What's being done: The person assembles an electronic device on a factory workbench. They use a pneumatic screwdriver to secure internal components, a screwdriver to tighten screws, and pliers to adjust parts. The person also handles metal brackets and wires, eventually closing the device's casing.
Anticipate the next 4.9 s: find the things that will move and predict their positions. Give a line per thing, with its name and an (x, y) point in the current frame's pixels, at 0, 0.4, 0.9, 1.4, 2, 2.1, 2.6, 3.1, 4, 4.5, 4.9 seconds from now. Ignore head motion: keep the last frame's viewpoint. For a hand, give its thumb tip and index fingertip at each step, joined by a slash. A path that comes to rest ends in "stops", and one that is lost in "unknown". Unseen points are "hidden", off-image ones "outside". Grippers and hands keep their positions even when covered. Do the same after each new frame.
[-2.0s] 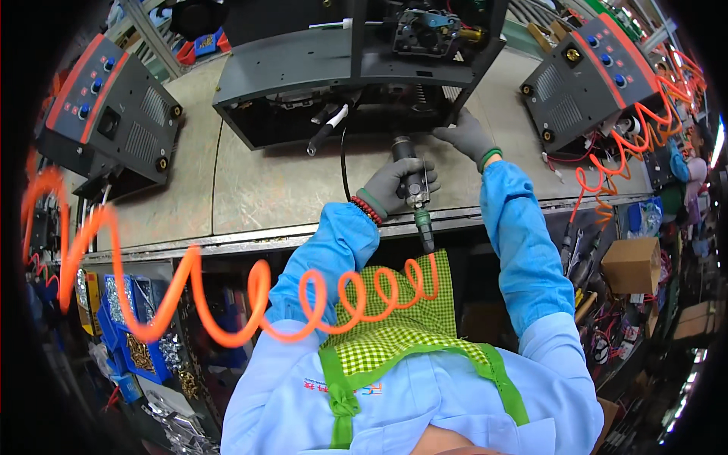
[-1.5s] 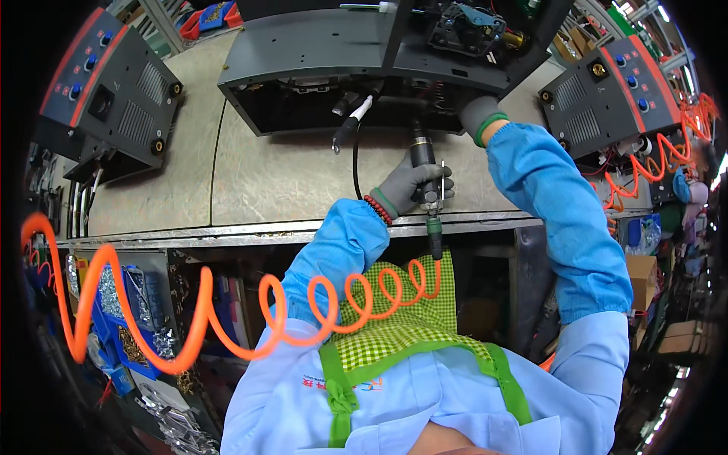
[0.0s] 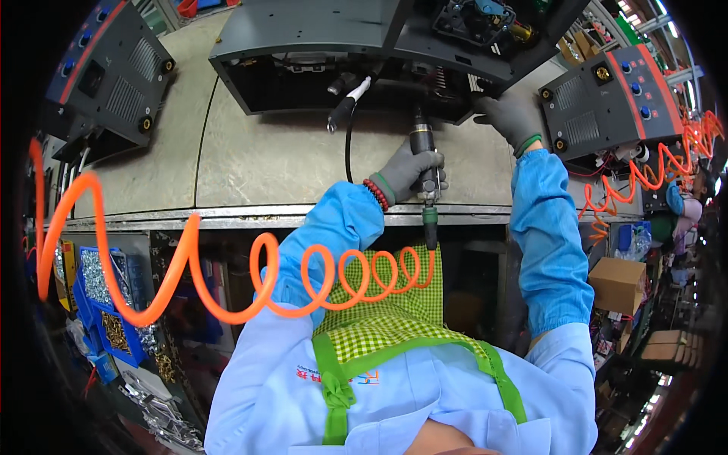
open dark grey welding machine chassis: (381, 45) (384, 47) (385, 46) (388, 46) (399, 19) (405, 10) (386, 10) outside stops
pneumatic wrench with orange coiled hose: (425, 163) (427, 161) (427, 162) (425, 161) (438, 162) (441, 156) (253, 247) hidden hidden hidden (118, 193)
yellow-handled pliers: hidden hidden hidden hidden hidden hidden hidden hidden (559, 302) (605, 304) (551, 213)
left hand: (442, 162)/(437, 153) (444, 158)/(437, 150) (446, 159)/(437, 151) (443, 157)/(437, 146) (444, 139)/(446, 144) (442, 129)/(444, 135) (254, 217)/(269, 222) (134, 171)/(143, 168) (128, 227)/(107, 193) (473, 162)/(493, 140) (489, 92)/(491, 60)
right hand: (475, 94)/(473, 90) (476, 96)/(474, 91) (477, 96)/(475, 95) (477, 96)/(475, 95) (473, 90)/(471, 89) (473, 92)/(471, 91) (473, 117)/(482, 106) (562, 281)/(567, 274) (559, 303)/(568, 305) (616, 307)/(611, 292) (567, 231)/(551, 196)

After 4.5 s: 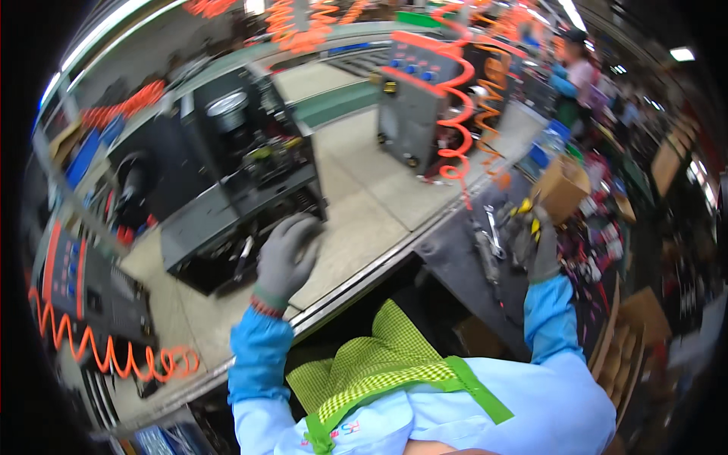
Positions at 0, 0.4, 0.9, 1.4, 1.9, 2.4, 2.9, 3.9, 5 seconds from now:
yellow-handled pliers: (526, 218) (371, 227) (316, 222) (301, 184) (300, 181) (296, 179) (295, 177) (444, 209) hidden
left hand: (310, 243)/(309, 223) (304, 193)/(291, 174) (296, 203)/(285, 176) (286, 203)/(278, 179) (286, 203)/(280, 178) (282, 201)/(279, 178) (282, 197)/(279, 177) (284, 201)/(279, 178) (191, 234)/(181, 226)
right hand: (535, 209)/(521, 206) (391, 225)/(364, 218) (343, 219)/(318, 217) (323, 184)/(298, 182) (328, 178)/(303, 178) (316, 177)/(291, 172) (306, 176)/(290, 173) (441, 237)/(432, 218) (307, 125)/(300, 134)

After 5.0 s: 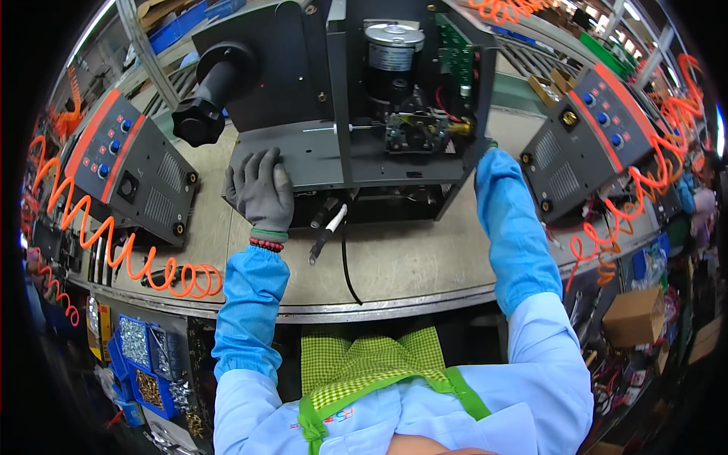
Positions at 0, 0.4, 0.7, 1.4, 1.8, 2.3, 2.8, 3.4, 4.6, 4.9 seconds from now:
open dark grey welding machine chassis: (347, 119) (350, 109) (364, 130) (342, 133) (352, 126) (367, 128) (364, 129) (395, 127) (304, 153) (313, 150)
left hand: (283, 164)/(275, 146) (268, 126)/(269, 112) (271, 116)/(266, 103) (429, 201)/(441, 195) (431, 201)/(442, 197) (444, 203)/(453, 202) (441, 205)/(446, 206) (323, 210)/(303, 186) (219, 266)/(191, 232) (296, 265)/(234, 250)
right hand: (472, 105)/(458, 107) (463, 102)/(443, 106) (487, 131)/(469, 128) (472, 145)/(514, 73) (453, 194)/(501, 141) (406, 221)/(429, 201) (401, 216)/(441, 187) (515, 151)/(503, 145) (469, 181)/(469, 170) (393, 73)/(395, 66)

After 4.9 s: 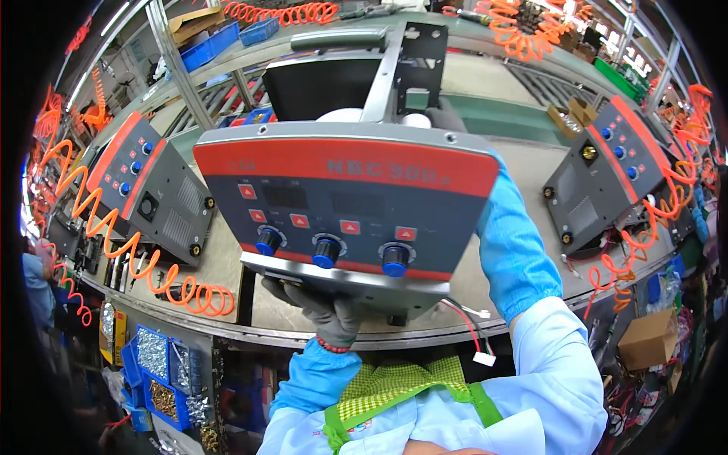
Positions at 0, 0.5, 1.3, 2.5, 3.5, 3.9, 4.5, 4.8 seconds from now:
open dark grey welding machine chassis: (347, 188) (375, 171) (395, 176) stops
pneumatic wrench with orange coiled hose: (171, 289) (171, 289) (171, 289) (200, 287) (328, 386) (339, 375) (351, 347) (353, 341)
left hand: (335, 301)/(274, 285) (269, 185)/(270, 172) (250, 338)/(247, 323) (195, 300)/(194, 279) (297, 387)/(298, 373) (277, 384)/(266, 368) (210, 393)/(208, 388) (212, 392)/(210, 384)
right hand: (418, 110)/(419, 102) (495, 155)/(499, 149) (367, 301)/(373, 273) (403, 343)/(390, 322) (346, 402)/(327, 378) (350, 393)/(345, 378) (350, 356)/(345, 344) (345, 346)/(342, 337)

